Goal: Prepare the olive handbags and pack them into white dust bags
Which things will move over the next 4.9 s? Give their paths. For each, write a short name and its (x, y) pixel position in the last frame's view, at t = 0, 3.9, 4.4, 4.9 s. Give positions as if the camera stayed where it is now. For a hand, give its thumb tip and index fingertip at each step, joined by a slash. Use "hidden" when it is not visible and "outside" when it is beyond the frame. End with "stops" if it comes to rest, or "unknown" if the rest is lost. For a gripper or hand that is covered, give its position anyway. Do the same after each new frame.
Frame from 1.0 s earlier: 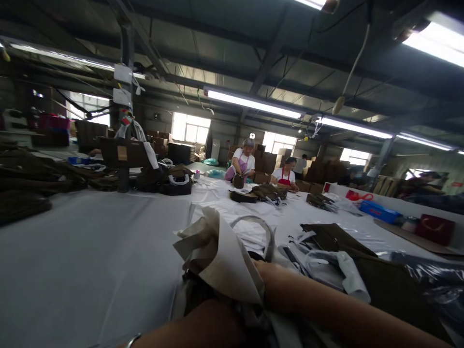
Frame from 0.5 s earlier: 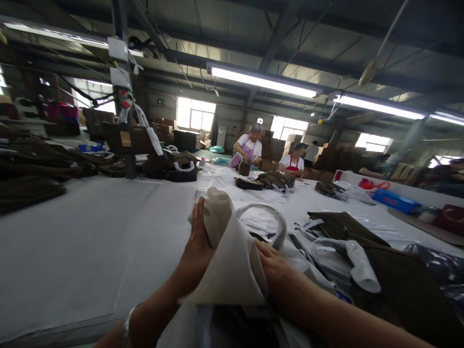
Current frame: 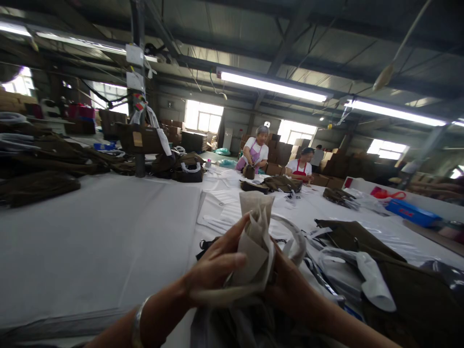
olive handbag with wrapped handles: (239, 324) (197, 280) (204, 275) (209, 253)
crumpled white stuffing paper: (250, 251) hidden hidden (280, 311)
left hand: (244, 252)/(250, 216) (185, 222)/(200, 232) (199, 234)/(204, 235) (266, 340)/(288, 294)

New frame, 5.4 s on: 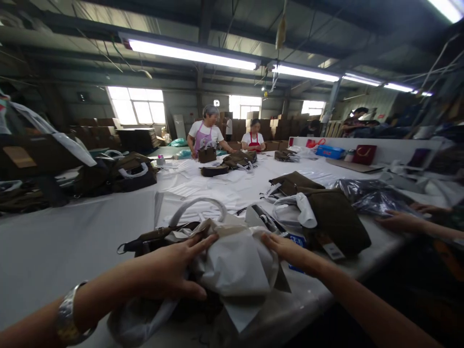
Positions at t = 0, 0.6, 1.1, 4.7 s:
olive handbag with wrapped handles: (178, 271) (178, 271) (178, 271) (218, 256)
crumpled white stuffing paper: (236, 263) (213, 223) (208, 219) hidden
left hand: (197, 298)/(215, 232) (215, 246)/(219, 205) (205, 245)/(218, 200) unknown
right hand: (261, 232)/(257, 232) (257, 217)/(246, 213) (233, 219)/(208, 227) (231, 277)/(243, 298)

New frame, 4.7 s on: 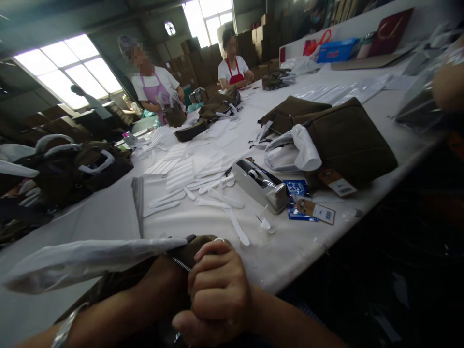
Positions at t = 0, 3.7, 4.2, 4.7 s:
olive handbag with wrapped handles: (163, 276) (209, 238) (203, 234) (196, 229)
large white paper sheet: (80, 227) (80, 227) outside outside

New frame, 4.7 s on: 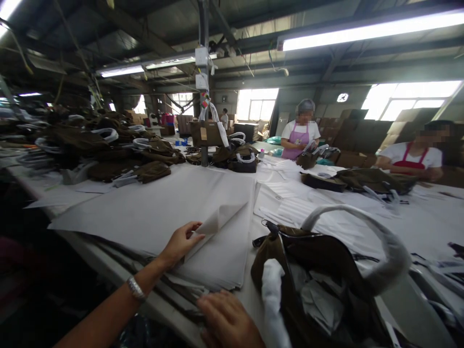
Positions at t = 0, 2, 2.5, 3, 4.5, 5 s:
olive handbag with wrapped handles: (323, 290) (323, 290) (323, 290) (323, 290) (327, 311) outside
large white paper sheet: (170, 213) (181, 261) (189, 246) (184, 232) hidden (316, 281)
left hand: (207, 235)/(205, 226) (234, 241)/(232, 228) (194, 219)/(191, 214) unknown

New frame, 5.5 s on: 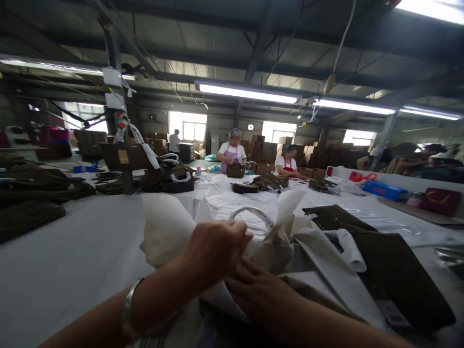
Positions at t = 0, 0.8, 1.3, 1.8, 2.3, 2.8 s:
large white paper sheet: (254, 271) (260, 278) (261, 275) (258, 276) (254, 280) (256, 279)
rolled dark shoulder strap: hidden hidden hidden hidden (203, 242) (235, 230)
left hand: (250, 245)/(245, 247) (208, 240)/(203, 243) unknown
right hand: (235, 312)/(221, 298) (248, 306)/(234, 294) (248, 303)/(234, 291) (248, 302)/(233, 291) (256, 340)/(232, 346) (253, 315)/(227, 305)

